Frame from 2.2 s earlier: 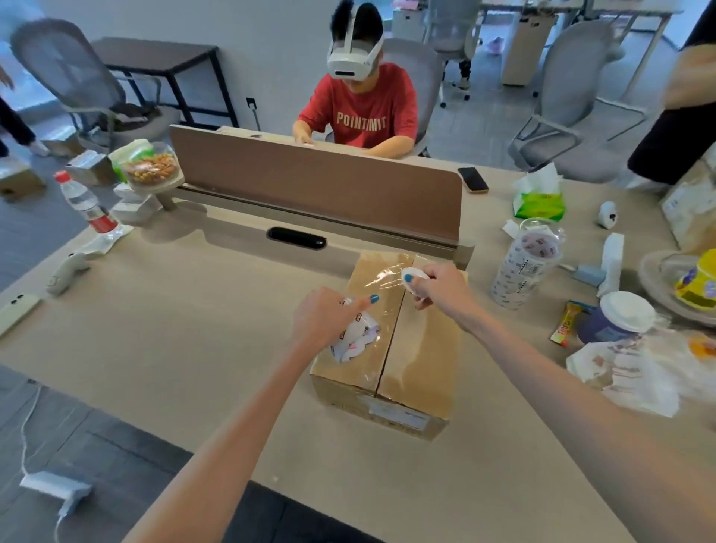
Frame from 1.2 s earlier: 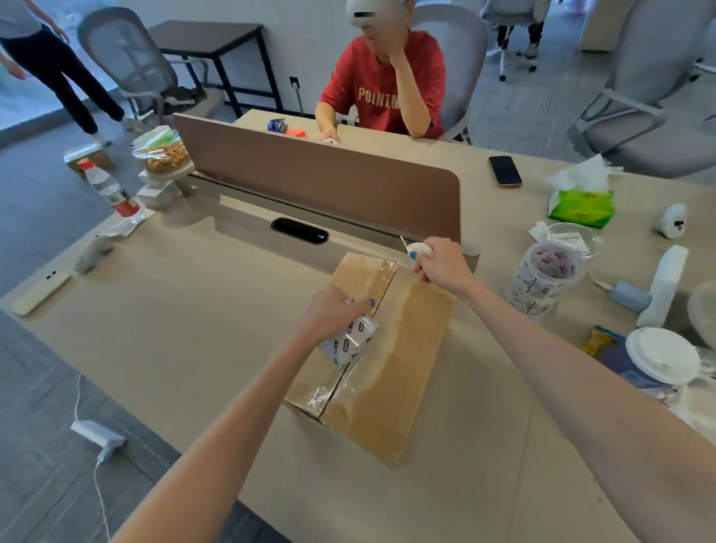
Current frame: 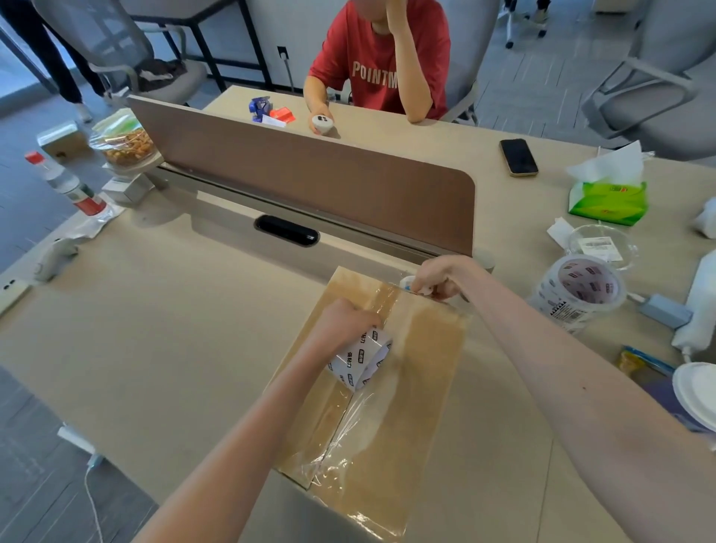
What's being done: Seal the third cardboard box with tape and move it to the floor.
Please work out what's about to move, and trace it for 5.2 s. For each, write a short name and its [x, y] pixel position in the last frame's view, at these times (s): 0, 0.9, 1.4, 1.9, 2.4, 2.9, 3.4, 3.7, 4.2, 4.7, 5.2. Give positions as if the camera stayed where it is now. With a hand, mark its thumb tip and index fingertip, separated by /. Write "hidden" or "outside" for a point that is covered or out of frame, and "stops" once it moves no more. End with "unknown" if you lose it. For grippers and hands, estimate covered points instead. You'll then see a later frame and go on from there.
brown cardboard box: [369, 397] [362, 399] [357, 400] [349, 419] [350, 423] [361, 405] [356, 408] [355, 409] [355, 409] [354, 408] [356, 403]
roll of clear packing tape: [359, 356] [362, 355] [361, 356] [358, 380] [291, 411] [267, 442] [263, 445] [265, 441] [278, 427] [218, 456] [218, 451]
small white box cutter: [412, 283] [410, 284] [428, 300] [450, 342] [451, 343] [457, 338] [413, 331] [368, 356] [323, 367] [317, 377] [317, 373]
left hand: [379, 322]/[365, 330] [379, 320]/[364, 327] [386, 322]/[363, 328] [373, 342]/[339, 358] [308, 407]/[283, 408] [284, 416]/[248, 420] [286, 418]/[246, 424] [294, 413]/[250, 419] [275, 409]/[258, 426] [254, 414]/[204, 425] [231, 424]/[199, 430]
right hand: [418, 292]/[416, 290] [405, 284]/[404, 291] [410, 299]/[437, 316] [442, 339]/[439, 360] [439, 337]/[441, 359] [450, 335]/[454, 342] [406, 331]/[410, 346] [369, 348]/[369, 370] [319, 359]/[327, 380] [319, 361]/[326, 378] [318, 363]/[329, 370]

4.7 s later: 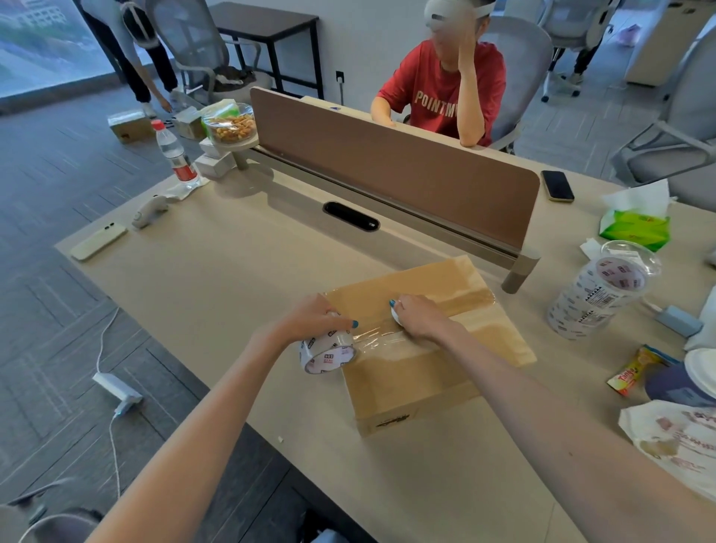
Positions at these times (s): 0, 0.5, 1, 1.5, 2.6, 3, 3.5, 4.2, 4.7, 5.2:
brown cardboard box: [425, 341] [425, 340] [424, 341] [422, 338] [395, 334] [391, 334] [382, 335] [382, 335] [382, 335] [392, 334]
roll of clear packing tape: [327, 350] [333, 341] [294, 373] [290, 368] [284, 348] [266, 364] [263, 363] stops
small white box cutter: [396, 315] [394, 314] [393, 312] [392, 314] [325, 324] [328, 324] [322, 326] [318, 325] [315, 324] hidden
left hand: [354, 326]/[321, 323] [347, 322]/[322, 323] [330, 348]/[296, 339] [328, 346]/[294, 350] [304, 347]/[276, 341] [302, 344]/[274, 347] [297, 345]/[286, 348] [298, 342]/[287, 341] [295, 341]/[286, 342] [291, 338]/[282, 342]
right hand: [400, 302]/[404, 316] [399, 304]/[402, 314] [397, 303]/[403, 312] [397, 305]/[401, 315] [332, 314]/[332, 330] [334, 313]/[335, 328] [326, 336]/[328, 333] [315, 352]/[316, 345] [322, 329]/[324, 318] [322, 318]/[342, 310]

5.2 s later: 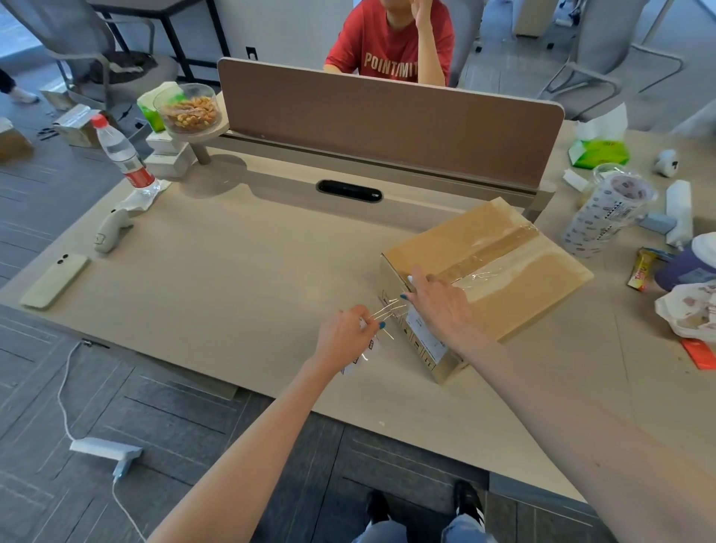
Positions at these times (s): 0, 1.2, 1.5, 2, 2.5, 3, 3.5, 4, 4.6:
brown cardboard box: [484, 284] [484, 286] [486, 285] [486, 285] [486, 285] [478, 281] [485, 281] [499, 278] [505, 279]
roll of clear packing tape: [358, 349] [339, 359] [365, 335] [360, 328] [357, 304] [330, 300] [344, 318] stops
small white box cutter: hidden hidden [399, 288] [394, 285] [386, 286] [385, 294] [384, 302] [383, 311] [383, 311]
left hand: [378, 318]/[366, 326] [355, 327]/[346, 335] [376, 299]/[372, 308] [368, 304]/[371, 298] [358, 297]/[343, 272] [352, 300]/[346, 289] [384, 289]/[377, 279] [482, 283]/[480, 258] [477, 275]/[475, 262]
right hand: [402, 290]/[418, 277] [415, 324]/[420, 287] [377, 288]/[398, 288] [390, 291]/[393, 299] [378, 285]/[386, 288] [417, 278]/[421, 276] [459, 275]/[457, 271] [520, 264]/[500, 242] [514, 279]/[506, 254]

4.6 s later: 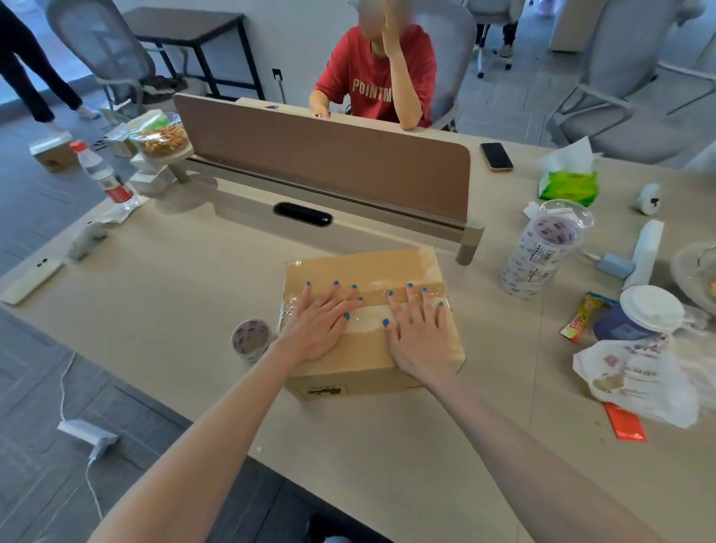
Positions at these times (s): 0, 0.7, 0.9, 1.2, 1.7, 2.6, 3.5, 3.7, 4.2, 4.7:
brown cardboard box: [369, 320] [366, 323] [365, 322] [371, 309] [316, 250] outside outside outside outside outside
left hand: [344, 313]/[360, 298] [310, 308]/[292, 299] [307, 315]/[290, 294] [309, 301]/[289, 275] [234, 241]/[202, 207] outside outside outside outside outside
right hand: [390, 320]/[393, 292] [423, 312]/[446, 288] [422, 313]/[442, 288] [429, 303]/[450, 277] [392, 233]/[426, 194] outside outside outside outside outside/[18, 117]

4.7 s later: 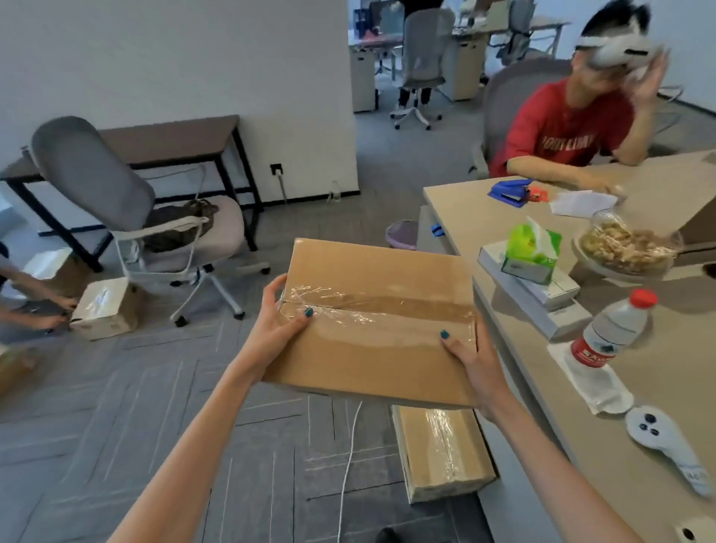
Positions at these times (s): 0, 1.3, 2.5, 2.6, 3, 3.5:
brown cardboard box: [375, 322] [427, 405] [436, 414] [435, 413] [434, 413] [429, 415]
left hand: [314, 310]/[291, 274] [419, 366]/[431, 349] [434, 372]/[446, 359] [434, 372]/[446, 359] [434, 371]/[446, 359] [433, 376]/[446, 370]
right hand: [441, 332]/[465, 301] [448, 444]/[480, 455] [447, 444]/[487, 462] [446, 444]/[486, 462] [442, 441]/[485, 459] [451, 444]/[485, 460]

